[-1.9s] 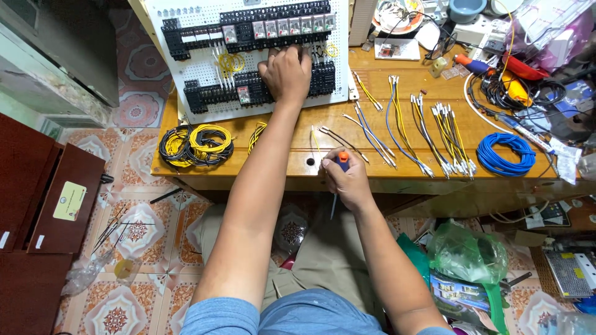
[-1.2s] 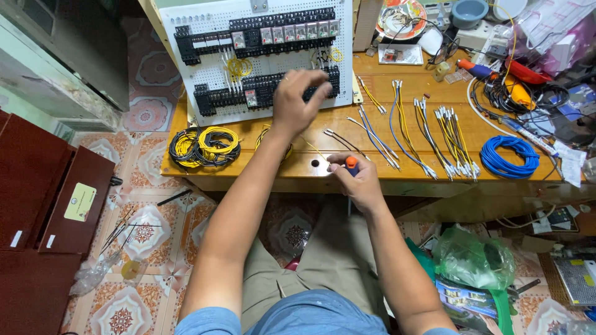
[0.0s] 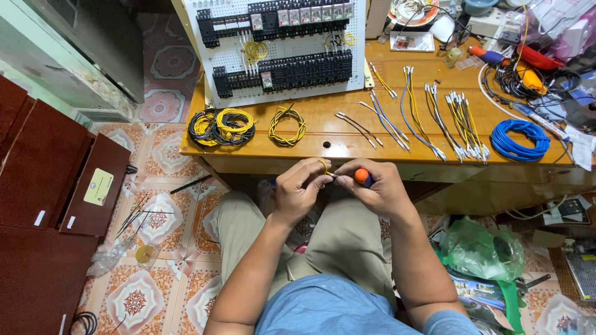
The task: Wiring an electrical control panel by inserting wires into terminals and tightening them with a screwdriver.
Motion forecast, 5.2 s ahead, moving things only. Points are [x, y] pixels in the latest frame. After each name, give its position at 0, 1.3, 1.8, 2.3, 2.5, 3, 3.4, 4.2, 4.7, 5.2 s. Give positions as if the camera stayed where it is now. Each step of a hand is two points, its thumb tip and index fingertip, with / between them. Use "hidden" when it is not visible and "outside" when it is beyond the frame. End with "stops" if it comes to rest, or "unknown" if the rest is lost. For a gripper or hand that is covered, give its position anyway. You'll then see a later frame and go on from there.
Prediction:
short yellow wire with white ends: [325, 167] [325, 174] [325, 183] [325, 184] [327, 185] [329, 185] [331, 183] [333, 182] [334, 176] [337, 172]
left hand: [331, 175]/[330, 167] [324, 174]/[329, 176] [323, 174]/[328, 175] [324, 177]/[326, 177] [326, 180]/[329, 181] [330, 183]/[332, 178] [330, 176]/[333, 176] [330, 172]/[335, 178] [334, 172]/[336, 170] [335, 169]/[338, 169]

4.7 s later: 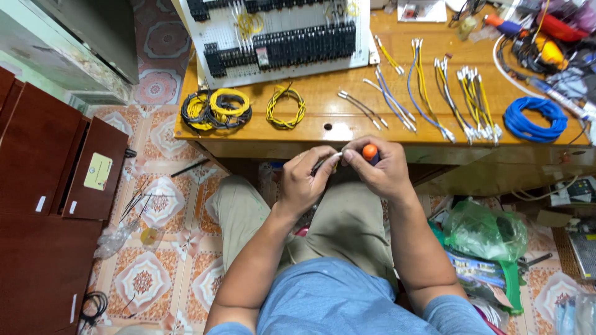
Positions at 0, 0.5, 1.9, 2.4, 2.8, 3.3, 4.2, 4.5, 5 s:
orange and blue screwdriver: [371, 155] [373, 156] [374, 151] [374, 150] [370, 153] [370, 154] [375, 145] [377, 136] [368, 133]
short yellow wire with white ends: [336, 160] [339, 156] [341, 159] [340, 157] [337, 160] [341, 161] [343, 141] [317, 82] [318, 9]
left hand: [337, 156]/[339, 155] [338, 153]/[340, 153] [341, 153]/[343, 146] [338, 150]/[342, 147] [334, 151]/[339, 149] [337, 155]/[339, 152] [338, 138]/[335, 137] [326, 80]/[325, 82] [317, 8]/[312, 14]
right hand: [342, 153]/[342, 151] [344, 149]/[344, 148] [348, 147]/[348, 151] [348, 147]/[349, 150] [343, 148]/[344, 151] [344, 149]/[343, 148] [349, 140]/[352, 135] [356, 124]/[357, 118] [350, 126]/[350, 121]

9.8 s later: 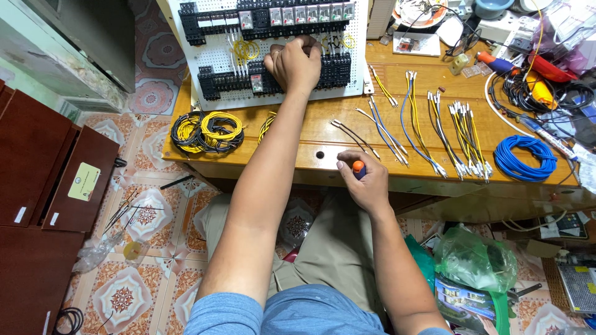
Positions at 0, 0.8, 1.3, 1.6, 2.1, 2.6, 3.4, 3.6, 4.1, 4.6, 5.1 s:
orange and blue screwdriver: [359, 170] [368, 81] [352, 33] [348, 32] [343, 34] [338, 39] [334, 32] stops
right hand: [341, 164]/[341, 160] [354, 88]/[368, 70] [346, 32]/[350, 33] [342, 33]/[344, 33] [336, 34]/[338, 34] [329, 46]/[335, 36] [335, 41]/[325, 16] [334, 35]/[328, 20] [344, 39]/[332, 17] [342, 40]/[333, 21] [333, 31]/[332, 22]

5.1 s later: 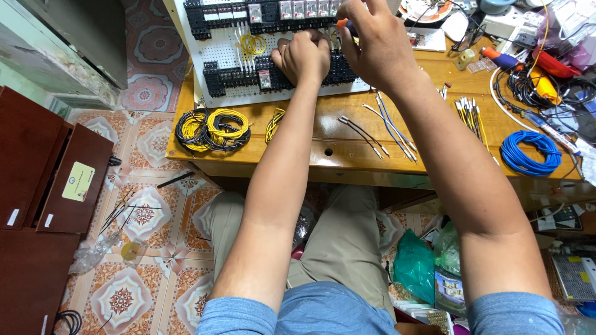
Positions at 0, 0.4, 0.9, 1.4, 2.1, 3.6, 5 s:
orange and blue screwdriver: [350, 26] [343, 34] [346, 29] [344, 28] [352, 23] [349, 26] [391, 61]
right hand: [345, 25]/[345, 16] [340, 47]/[338, 26] [341, 30]/[344, 22] [349, 44]/[343, 23] [347, 25]/[343, 12] [334, 18]/[351, 6] [388, 56]/[398, 59]

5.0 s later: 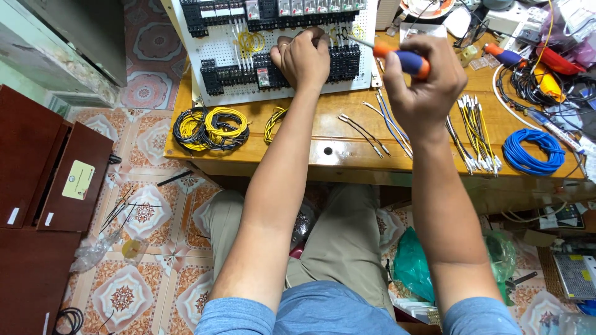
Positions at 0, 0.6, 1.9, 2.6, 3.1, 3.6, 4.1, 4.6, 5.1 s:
orange and blue screwdriver: [396, 58] [381, 70] [354, 64] [355, 64] stops
right hand: [393, 53]/[403, 56] [375, 69]/[385, 66] [340, 65]/[360, 60] [354, 72]/[361, 63] [353, 72]/[361, 61] [350, 63]/[358, 59] stops

